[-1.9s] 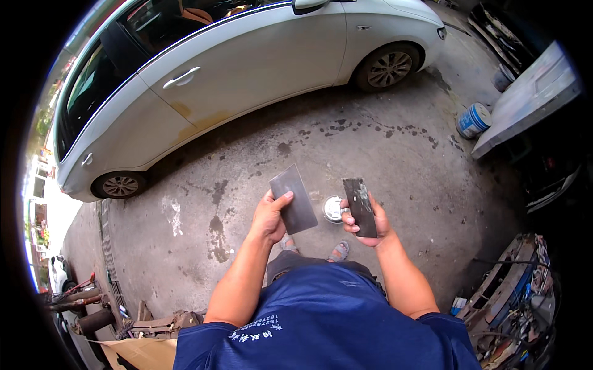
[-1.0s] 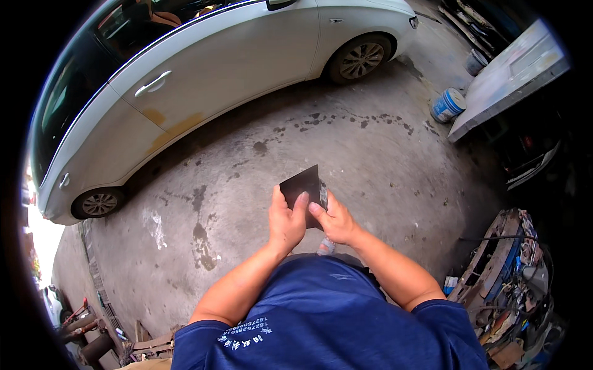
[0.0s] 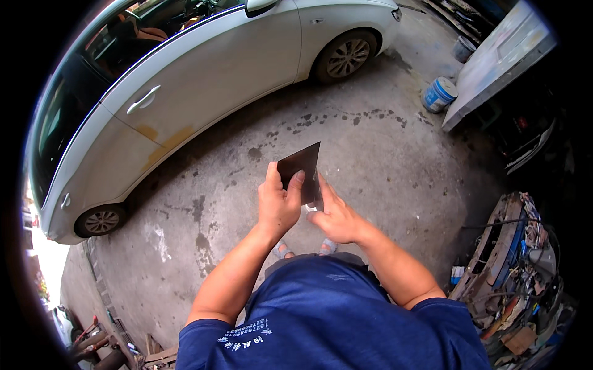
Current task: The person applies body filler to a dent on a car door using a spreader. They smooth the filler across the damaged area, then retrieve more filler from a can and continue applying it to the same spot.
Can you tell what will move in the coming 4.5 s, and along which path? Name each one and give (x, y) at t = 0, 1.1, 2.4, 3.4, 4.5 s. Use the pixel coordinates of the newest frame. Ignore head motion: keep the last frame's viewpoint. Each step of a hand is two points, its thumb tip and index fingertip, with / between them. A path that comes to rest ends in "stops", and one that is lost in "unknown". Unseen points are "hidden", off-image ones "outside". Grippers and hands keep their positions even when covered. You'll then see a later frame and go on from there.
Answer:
larger clean metal spreader: (300, 173) (286, 166) (273, 181) (258, 172) (269, 250)
smaller stained dark spreader: (317, 192) (315, 191) (310, 202) (334, 210) (301, 229)
left hand: (299, 172)/(291, 166) (293, 166)/(286, 159) (269, 173)/(261, 163) (260, 168)/(254, 157) (280, 225)/(280, 229)
right hand: (311, 215)/(316, 169) (313, 208)/(311, 168) (311, 200)/(304, 174) (333, 189)/(326, 179) (299, 220)/(304, 217)

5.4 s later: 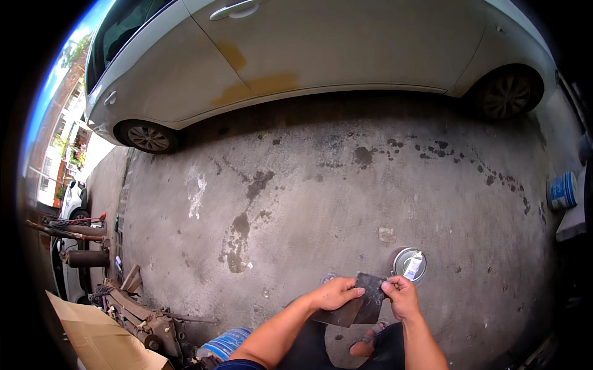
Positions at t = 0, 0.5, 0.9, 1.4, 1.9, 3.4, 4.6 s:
larger clean metal spreader: (337, 310) (349, 298) (342, 289) (324, 278) (334, 277) (352, 267) (348, 269)
smaller stained dark spreader: (369, 298) (374, 286) (365, 275) (341, 266) (346, 266) (363, 267) (424, 276)
white hardener tube: (413, 266) (413, 266) (413, 266) (413, 266) (413, 268) (425, 295) (425, 295)
round metal can lid: (410, 265) (410, 265) (410, 265) (410, 265) (410, 265) (453, 277) (433, 312)
left hand: (362, 291)/(357, 292) (370, 283)/(366, 282) (359, 269)/(362, 267) (337, 256)/(339, 239) (343, 255)/(347, 243) (361, 244)/(358, 252) (354, 244)/(353, 253)
right hand: (383, 284)/(385, 284) (374, 270)/(373, 257) (400, 273)/(400, 268) (421, 276)/(426, 271) (412, 260)/(420, 256) (457, 289)/(461, 286) (425, 284)/(425, 273)

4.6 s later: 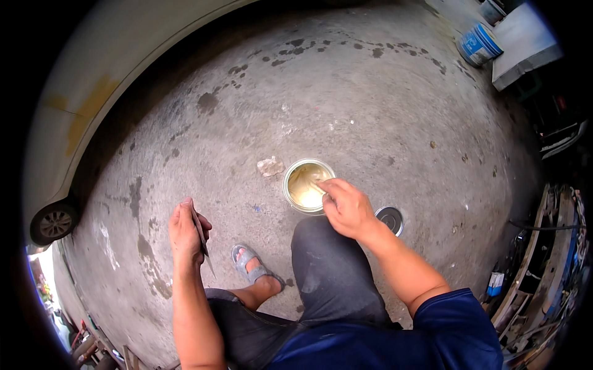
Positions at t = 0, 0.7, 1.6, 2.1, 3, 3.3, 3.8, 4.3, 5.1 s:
larger clean metal spreader: (201, 237) (209, 254) (210, 254) (219, 249) (250, 225) (244, 234) (242, 229) (209, 206) (224, 201)
smaller stained dark spreader: (321, 190) hidden hidden (309, 186) (324, 185) (283, 222) (262, 187) (302, 145) (235, 161)
left hand: (188, 200)/(196, 213) (193, 214)/(198, 226) (190, 217)/(198, 227) (208, 213)/(210, 225) (246, 228)/(258, 202) (235, 233)/(240, 203) (233, 229)/(236, 205) (196, 214)/(197, 185) (220, 219)/(214, 189)
right hand: (330, 200)/(321, 184) (312, 181)/(308, 177) (303, 193)/(304, 189) (319, 182)/(313, 181) (354, 201)/(344, 187) (325, 232)/(311, 231) (304, 198)/(283, 200) (314, 158)/(318, 143) (259, 154)/(248, 120)

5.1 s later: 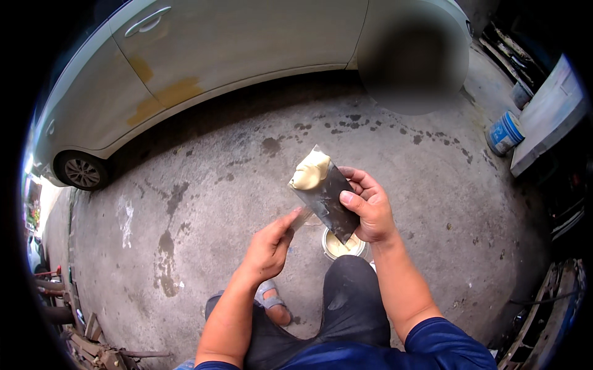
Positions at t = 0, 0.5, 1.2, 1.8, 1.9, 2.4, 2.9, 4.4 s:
larger clean metal spreader: (298, 220) (289, 237) (280, 215) (284, 219) (281, 220) (289, 238) (278, 217) (286, 222)
smaller stained dark spreader: (325, 194) (316, 230) (353, 195) (313, 223) (313, 223) (303, 219) (318, 254) (342, 210)
left hand: (290, 232)/(295, 210) (274, 222)/(286, 222) (259, 213)/(269, 200) (282, 236)/(284, 208) (278, 234)/(282, 207) (272, 237)/(282, 217) (269, 219)/(272, 203) (275, 225)/(276, 203)
right hand: (344, 194)/(338, 173) (346, 243)/(341, 241) (360, 208)/(358, 189) (325, 223)/(321, 204) (326, 219)/(320, 198) (340, 234)/(315, 231) (327, 246)/(316, 225) (350, 223)/(341, 205)

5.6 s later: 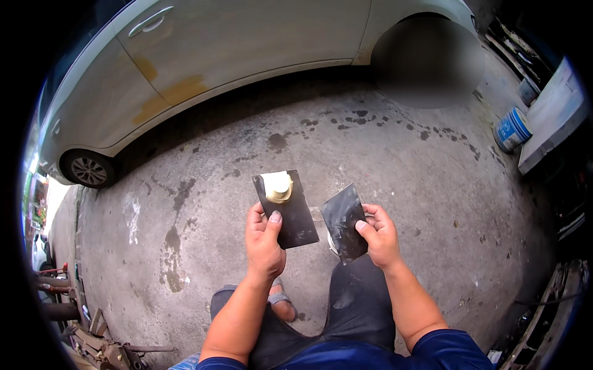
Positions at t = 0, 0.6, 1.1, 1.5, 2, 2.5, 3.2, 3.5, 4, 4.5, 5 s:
larger clean metal spreader: (286, 209) (313, 232) (292, 230) (276, 231) (269, 228) (261, 222) (252, 227) (258, 226) (282, 221) (304, 207) (300, 208)
smaller stained dark spreader: (346, 223) (342, 200) (301, 197) (284, 204) (273, 198) (262, 192) (253, 198) (259, 196) (270, 191) (296, 179) (289, 176)
white hardener tube: (382, 263) (382, 263) (382, 263) (382, 263) (382, 263) (382, 263) (382, 263) (376, 266) (390, 253) (385, 215) (319, 224)
round metal can lid: (395, 291) (395, 291) (395, 291) (406, 282) (421, 255) (352, 230) (347, 235) stops
left hand: (278, 214)/(274, 198) (304, 234)/(306, 214) (282, 228)/(285, 210) (268, 230)/(271, 213) (262, 228)/(262, 210) (253, 225)/(252, 207) (243, 229)/(242, 213) (250, 227)/(248, 210) (273, 223)/(273, 209) (294, 204)/(293, 191) (291, 208)/(289, 195)
right hand: (358, 224)/(355, 207) (351, 202)/(351, 192) (430, 253)/(423, 259) (405, 298)/(410, 304) (415, 270)/(422, 264) (353, 261)/(356, 261) (368, 248)/(371, 239) (376, 261)/(387, 258) (393, 245)/(395, 245) (395, 198)/(394, 188) (323, 211)/(324, 198)

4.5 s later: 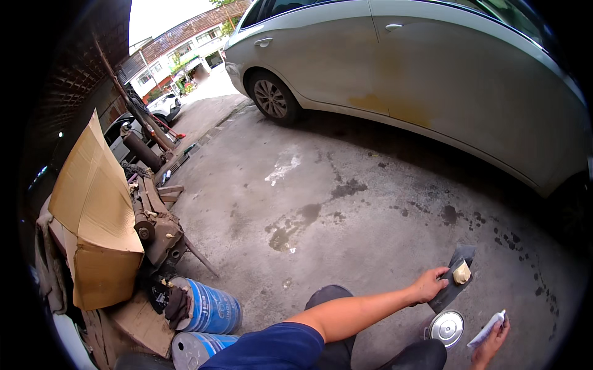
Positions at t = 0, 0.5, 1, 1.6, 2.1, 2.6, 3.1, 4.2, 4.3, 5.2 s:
larger clean metal spreader: (449, 286) (447, 284) (449, 287) (452, 289) (452, 290) (452, 291) (449, 291) (416, 278) (410, 277) outside
smaller stained dark spreader: (461, 261) (459, 255) (461, 259) (464, 261) (466, 262) (466, 263) (462, 262) (418, 241) (411, 231) outside
white hardener tube: (487, 330) (464, 307) (462, 306) (462, 303) (462, 305) (463, 306) (477, 310) (454, 321) (454, 321) hidden
left hand: (446, 278)/(450, 268) (443, 279)/(446, 269) (443, 282)/(447, 271) (446, 283)/(449, 272) (447, 285)/(450, 275) (446, 286)/(449, 275) (445, 286)/(449, 277) (408, 274)/(405, 266) (400, 272)/(398, 264) outside
right hand: (500, 323)/(503, 315) (466, 299)/(472, 291) (469, 296)/(471, 286) (471, 293)/(472, 285) (468, 295)/(470, 288) (468, 294)/(469, 289) (487, 301)/(491, 293) (424, 358)/(425, 363) (424, 356)/(426, 362) outside/(317, 1)

